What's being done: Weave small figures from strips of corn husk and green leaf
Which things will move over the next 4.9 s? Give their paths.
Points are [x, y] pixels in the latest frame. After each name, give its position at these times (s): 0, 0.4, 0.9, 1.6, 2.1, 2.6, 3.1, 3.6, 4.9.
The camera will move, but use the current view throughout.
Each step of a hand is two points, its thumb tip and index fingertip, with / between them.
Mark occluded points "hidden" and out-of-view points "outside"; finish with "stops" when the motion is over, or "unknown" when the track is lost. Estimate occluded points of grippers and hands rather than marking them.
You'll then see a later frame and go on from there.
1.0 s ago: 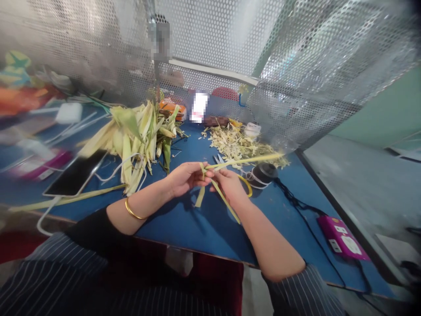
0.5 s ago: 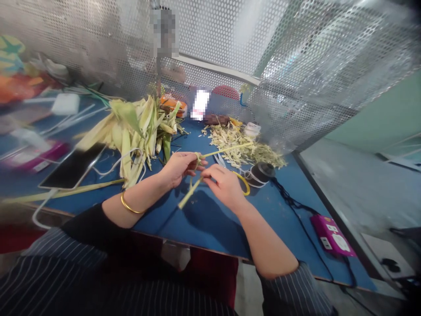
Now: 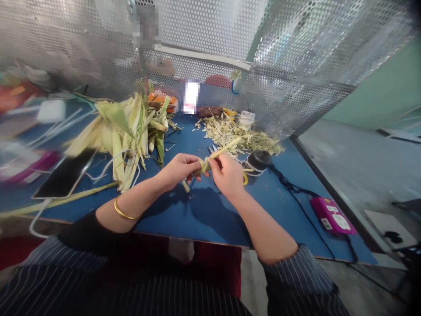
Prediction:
left hand: [207, 164]/[208, 172] [209, 167]/[208, 176] [200, 160]/[204, 164] [205, 170]/[207, 176] [203, 170]/[209, 174] [206, 170]/[208, 171] [211, 169]/[212, 166] [205, 161]/[200, 157] [203, 157]/[199, 160]
right hand: [212, 158]/[212, 159] [210, 161]/[213, 165] [224, 172]/[211, 165] [205, 169]/[202, 165] [207, 167]/[206, 167] [208, 167]/[207, 170] [212, 163]/[211, 165] [230, 149]/[223, 148] [216, 170]/[218, 182]

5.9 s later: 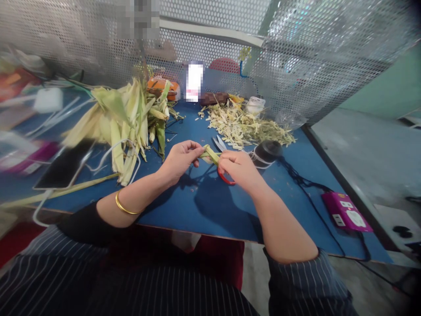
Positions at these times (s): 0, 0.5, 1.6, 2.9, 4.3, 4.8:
woven corn husk strip figure: [210, 155] [212, 160] [219, 184] [217, 162] [203, 148] [204, 147]
left hand: [207, 149]/[203, 153] [211, 157]/[207, 156] [217, 186]/[217, 192] [217, 166]/[215, 170] [206, 149]/[207, 148] [204, 147]/[205, 149]
right hand: [222, 164]/[224, 174] [212, 158]/[215, 155] [219, 151]/[223, 157] [226, 144]/[224, 151] [202, 170]/[205, 176] [213, 153]/[213, 154]

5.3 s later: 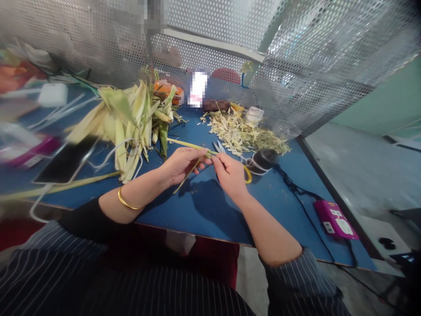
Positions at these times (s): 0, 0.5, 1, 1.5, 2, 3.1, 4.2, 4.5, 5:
woven corn husk strip figure: [208, 154] [209, 154] [213, 160] [213, 161] [210, 164] [217, 178] [205, 150] [204, 149] [207, 153]
left hand: [210, 151]/[211, 158] [210, 152]/[208, 158] [215, 158]/[213, 166] [215, 158]/[210, 168] [215, 164]/[213, 171] [223, 184]/[222, 192] [209, 153]/[211, 151] [207, 152]/[209, 151] [211, 154]/[205, 161]
right hand: [214, 158]/[213, 167] [214, 158]/[212, 169] [219, 153]/[215, 156] [218, 154]/[221, 161] [214, 156]/[216, 162] [214, 158]/[217, 163] [206, 165]/[207, 173] [206, 165]/[207, 173] [213, 160]/[214, 167]

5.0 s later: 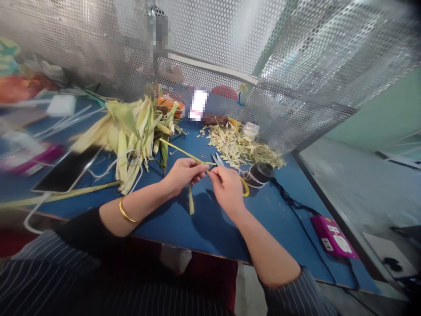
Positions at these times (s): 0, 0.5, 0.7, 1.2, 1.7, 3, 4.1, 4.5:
woven corn husk strip figure: [206, 166] [205, 164] [205, 166] [203, 171] [206, 176] [207, 162] [205, 166] [204, 166]
left hand: [211, 166]/[205, 174] [206, 157]/[209, 167] [209, 162]/[207, 168] [209, 166]/[203, 173] [210, 174]/[208, 179] [210, 166]/[212, 165] [211, 168]/[212, 166] [209, 169]/[210, 166]
right hand: [212, 172]/[213, 179] [214, 172]/[216, 180] [211, 174]/[213, 183] [212, 171]/[208, 172] [216, 169]/[213, 174] [202, 177]/[201, 183] [203, 178]/[203, 189] [201, 182]/[202, 191]

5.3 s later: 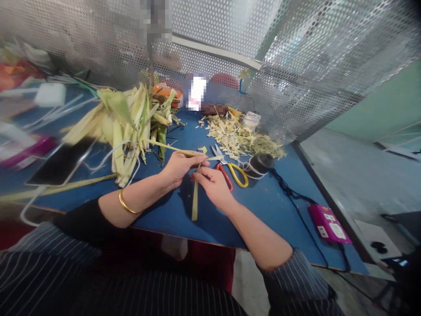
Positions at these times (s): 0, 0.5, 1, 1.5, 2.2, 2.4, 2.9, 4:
woven corn husk strip figure: [202, 157] [199, 152] [202, 157] [205, 164] [201, 165] [207, 179] [205, 174] [201, 160]
left hand: [205, 158]/[206, 157] [205, 155]/[205, 156] [205, 158]/[204, 160] [209, 162]/[208, 169] [206, 162]/[204, 166] [211, 180]/[204, 185] [209, 170]/[208, 178] [204, 154]/[207, 162]
right hand: [194, 173]/[194, 182] [212, 160]/[212, 158] [209, 163]/[208, 171] [214, 162]/[209, 161] [223, 159]/[218, 159] [211, 160]/[209, 161] [215, 162]/[214, 164] [207, 168]/[204, 168]

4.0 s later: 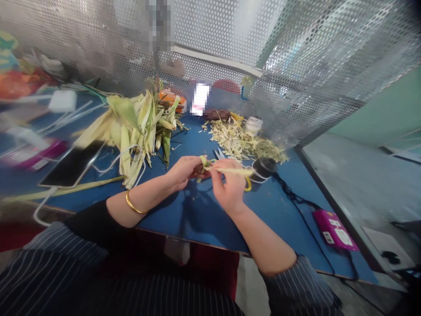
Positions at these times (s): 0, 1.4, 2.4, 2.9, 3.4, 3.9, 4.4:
woven corn husk strip figure: [206, 164] [209, 162] [208, 161] [209, 162] [210, 162] [213, 165] [216, 177]
left hand: [209, 158]/[212, 165] [211, 166]/[211, 167] [211, 165]/[209, 168] [211, 167]/[211, 167] [211, 166]/[211, 166] [213, 170]/[213, 171] [215, 182]/[213, 186]
right hand: [212, 171]/[209, 171] [217, 168]/[212, 165] [226, 171]/[220, 165] [230, 161]/[227, 164] [224, 171]/[227, 180] [220, 169]/[223, 179] [216, 167]/[216, 173]

